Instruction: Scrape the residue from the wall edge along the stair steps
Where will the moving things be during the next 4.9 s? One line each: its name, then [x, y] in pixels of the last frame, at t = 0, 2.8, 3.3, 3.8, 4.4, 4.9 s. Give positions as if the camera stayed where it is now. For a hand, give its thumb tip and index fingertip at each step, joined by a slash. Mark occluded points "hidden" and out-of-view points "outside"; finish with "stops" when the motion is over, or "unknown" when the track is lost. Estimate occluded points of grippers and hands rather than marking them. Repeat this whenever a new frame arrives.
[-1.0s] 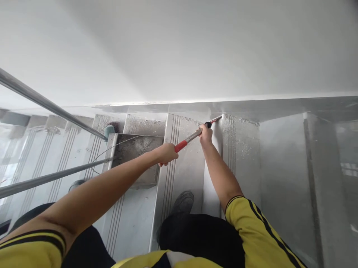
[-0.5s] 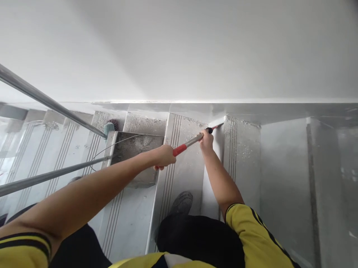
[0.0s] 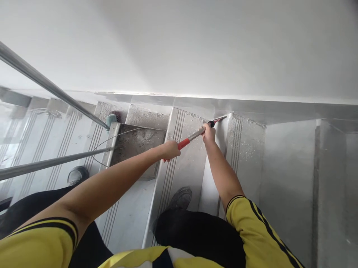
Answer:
red-handled metal scraper: [193, 137] [187, 159] [184, 169] [188, 155] [193, 151] [194, 144]
left hand: [178, 158]/[174, 155] [172, 176]/[172, 174] [167, 187]/[168, 187] [173, 175]/[172, 174] [178, 170]/[176, 170] [178, 165]/[175, 165]
right hand: [203, 126]/[206, 128] [196, 145]/[199, 145] [194, 156]/[197, 156] [197, 143]/[199, 144] [201, 136]/[203, 139] [203, 132]/[205, 135]

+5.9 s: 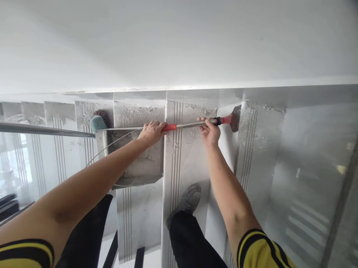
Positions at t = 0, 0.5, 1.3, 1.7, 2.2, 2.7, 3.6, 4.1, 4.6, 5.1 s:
red-handled metal scraper: [190, 125] [192, 121] [192, 122] [191, 121] [188, 123] [190, 120] [189, 141] [191, 150] [187, 163] [187, 170]
left hand: [169, 132]/[166, 126] [170, 129]/[166, 124] [169, 127]/[166, 122] [169, 127]/[167, 122] [168, 127]/[165, 122] [167, 126]/[165, 122] [167, 146]/[163, 141] [167, 160]/[164, 153] [167, 169]/[163, 163] [167, 178]/[164, 172]
right hand: [206, 121]/[209, 121] [207, 118]/[209, 119] [207, 117]/[209, 118] [206, 116]/[209, 117] [206, 115]/[208, 117] [206, 115]/[206, 116] [204, 134]/[205, 135] [205, 147]/[206, 147] [203, 158]/[204, 159] [203, 166]/[203, 166]

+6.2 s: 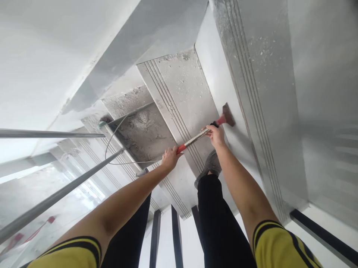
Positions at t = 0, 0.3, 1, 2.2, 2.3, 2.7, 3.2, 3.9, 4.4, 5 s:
red-handled metal scraper: [196, 138] [197, 145] [199, 152] [205, 165] [207, 166] [211, 170] [205, 162] [216, 156] [211, 146] [205, 119]
left hand: [182, 153]/[178, 150] [184, 159]/[179, 155] [187, 169]/[182, 166] [191, 179]/[188, 177] [192, 180]/[190, 177] [194, 183]/[192, 180] [191, 182]/[187, 179] [212, 191]/[207, 169] [203, 176]/[204, 155] [202, 149]/[198, 129]
right hand: [208, 127]/[209, 127] [209, 133]/[210, 133] [211, 143]/[212, 143] [216, 155]/[219, 155] [220, 157]/[222, 156] [224, 163]/[225, 162] [216, 151]/[217, 152] [223, 136]/[220, 141] [217, 124]/[216, 127] [207, 99]/[208, 104]

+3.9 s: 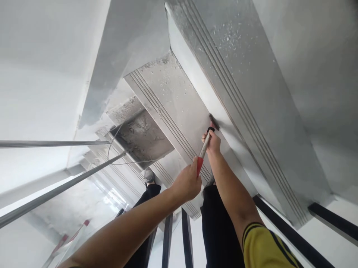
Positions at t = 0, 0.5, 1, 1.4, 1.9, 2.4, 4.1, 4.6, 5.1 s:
red-handled metal scraper: [205, 147] [195, 138] [181, 112] [178, 112] [174, 156] [203, 168] [234, 201] [229, 196] outside
left hand: [197, 181]/[195, 160] [184, 165]/[186, 147] [168, 138]/[171, 121] [169, 139]/[168, 123] [171, 198]/[163, 172] [156, 239]/[162, 219] unknown
right hand: [212, 128]/[211, 132] [202, 115]/[202, 119] [186, 93]/[189, 97] [180, 100]/[183, 100] [169, 144]/[175, 143] [200, 156]/[203, 155] [233, 189]/[234, 180] [219, 190]/[217, 179] outside

